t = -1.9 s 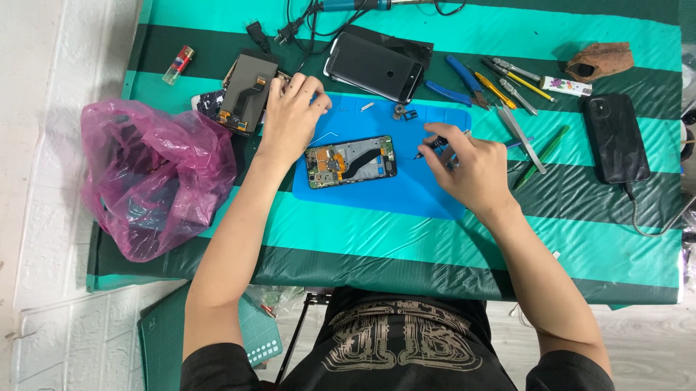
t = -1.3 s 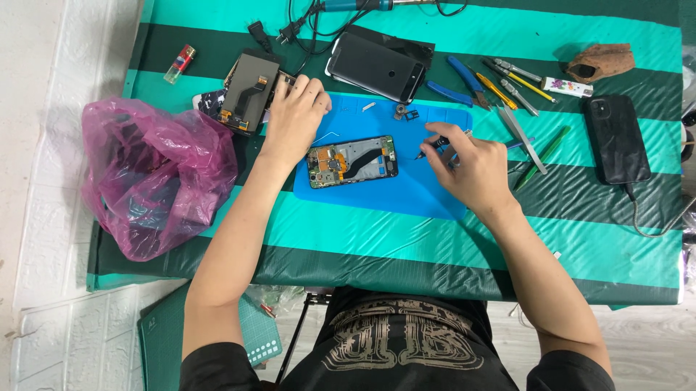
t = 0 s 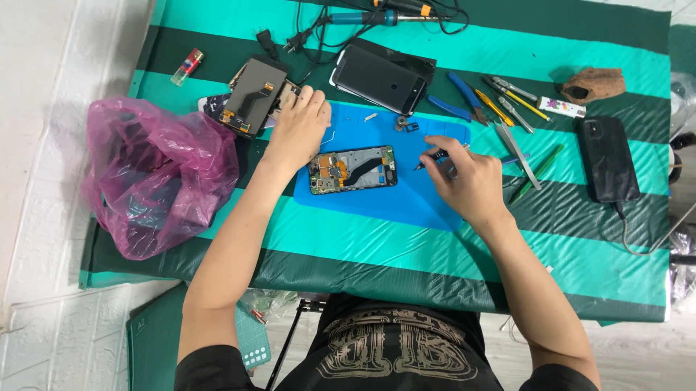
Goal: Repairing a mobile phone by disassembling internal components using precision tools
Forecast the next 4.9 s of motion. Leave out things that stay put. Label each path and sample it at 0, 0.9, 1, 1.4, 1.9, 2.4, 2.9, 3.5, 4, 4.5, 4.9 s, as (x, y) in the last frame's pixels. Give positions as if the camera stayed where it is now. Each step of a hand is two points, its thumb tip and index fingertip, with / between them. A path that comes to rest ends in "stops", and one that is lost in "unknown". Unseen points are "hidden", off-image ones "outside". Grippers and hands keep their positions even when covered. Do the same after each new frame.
black precision screwdriver: (440, 156) (450, 149) (476, 133) (472, 127) (460, 131) (461, 132) (448, 144) (439, 154) (441, 156) (440, 158) (433, 167)
left hand: (328, 123)/(321, 118) (330, 125)/(335, 118) (333, 127)/(338, 123) (366, 196)/(365, 149) (368, 199)/(369, 160) (374, 194)/(370, 156) (397, 176)/(394, 159) (389, 173)/(391, 172) (386, 172)/(385, 177) (383, 172)/(383, 178) (379, 168)/(375, 184)
right hand: (426, 159)/(425, 142) (432, 153)/(453, 116) (455, 133)/(477, 113) (468, 120)/(476, 119) (452, 127)/(461, 122) (454, 127)/(462, 124) (447, 138)/(452, 135) (439, 148)/(442, 146) (436, 152)/(443, 149) (432, 156)/(439, 152) (418, 167)/(434, 163)

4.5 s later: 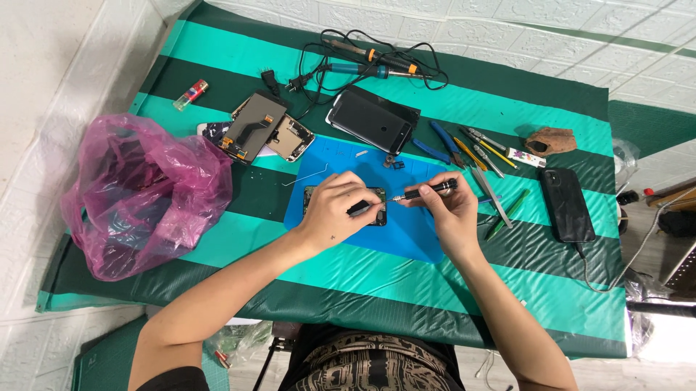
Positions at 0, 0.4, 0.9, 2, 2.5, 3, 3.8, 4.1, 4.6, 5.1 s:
black precision screwdriver: (427, 190) (421, 198) (423, 197) (417, 189) (406, 181) (396, 188) (395, 188) (394, 188) (397, 189) (400, 191)
left hand: (376, 199)/(375, 205) (373, 195)/(368, 209) (375, 195)/(370, 209) (376, 196)/(374, 204) (378, 192)/(378, 195) (363, 195)/(374, 199) (361, 199)/(375, 202) (363, 198)/(377, 199) (366, 198)/(374, 202) (376, 211)/(374, 204)
right hand: (421, 187)/(427, 184) (408, 197)/(423, 193) (412, 192)/(422, 193) (403, 191)/(438, 158) (397, 189)/(429, 152) (389, 195)/(399, 164) (390, 197)/(394, 165) (390, 197)/(393, 166) (389, 197)/(396, 166) (391, 198)/(406, 165)

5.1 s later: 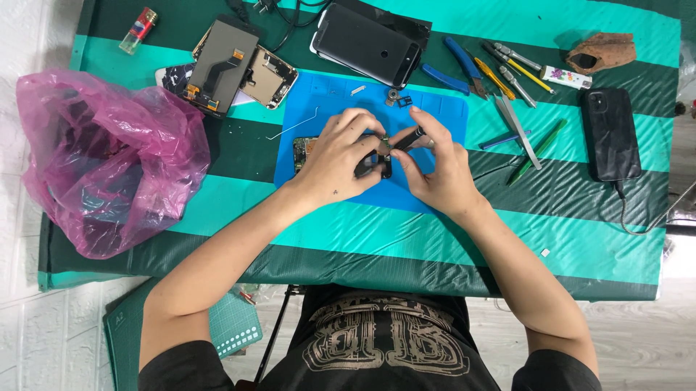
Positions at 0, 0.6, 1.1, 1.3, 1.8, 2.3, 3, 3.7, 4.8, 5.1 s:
right hand: (395, 150)/(411, 108) (395, 150)/(414, 106) (393, 152)/(409, 111) (392, 153)/(406, 114) (395, 150)/(420, 113) (393, 154)/(411, 120) (395, 152)/(416, 117) (398, 152)/(414, 113) (393, 156)/(400, 118) (393, 156)/(395, 120)

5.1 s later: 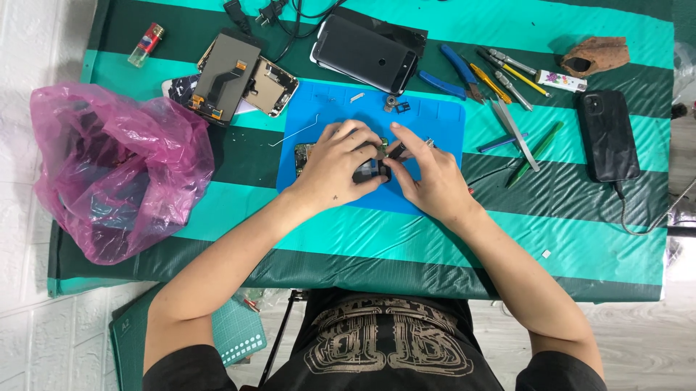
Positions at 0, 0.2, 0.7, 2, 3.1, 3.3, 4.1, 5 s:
black precision screwdriver: (396, 151) (396, 151) (396, 152) (395, 154) (419, 145) (437, 131) (429, 130) (429, 139)
left hand: (381, 174)/(373, 162) (382, 174)/(373, 162) (380, 175)/(372, 164) (382, 175)/(373, 162) (390, 178)/(385, 151) (390, 165)/(387, 143) (385, 159)/(383, 155) (380, 154)/(377, 160)
right hand: (392, 161)/(393, 125) (392, 161)/(393, 126) (391, 161)/(392, 127) (391, 163)/(388, 133) (406, 154)/(442, 107) (412, 139)/(463, 91) (418, 132)/(427, 123) (409, 143)/(420, 134)

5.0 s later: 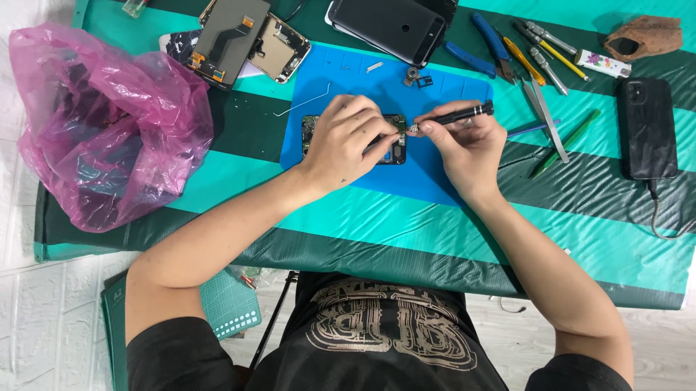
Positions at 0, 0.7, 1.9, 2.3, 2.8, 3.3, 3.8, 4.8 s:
black precision screwdriver: (451, 117) (443, 117) (430, 128) (428, 128) (429, 129) (428, 128) (425, 129) (412, 134)
left hand: (395, 130)/(391, 137) (408, 165)/(394, 139) (405, 161)/(392, 141) stops
right hand: (428, 120)/(442, 111) (426, 120)/(429, 107) (408, 132)/(413, 118) (407, 133)/(412, 118) (405, 133)/(411, 119) (407, 131)/(411, 117) (405, 133)/(410, 120) (397, 140)/(398, 133)

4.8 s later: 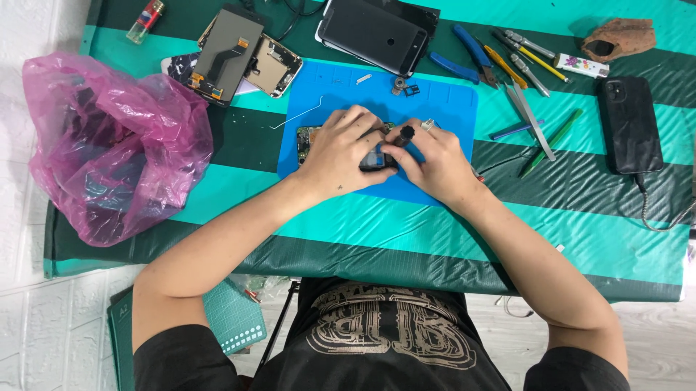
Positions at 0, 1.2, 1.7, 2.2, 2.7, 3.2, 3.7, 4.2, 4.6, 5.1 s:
right hand: (386, 145)/(387, 138) (389, 140)/(379, 119) (396, 135)/(387, 117) (388, 141)/(384, 125) (391, 139)/(392, 114) (395, 136)/(390, 114) (390, 136)/(395, 108) (392, 136)/(403, 109) (391, 137)/(403, 112) (402, 135)/(397, 110)

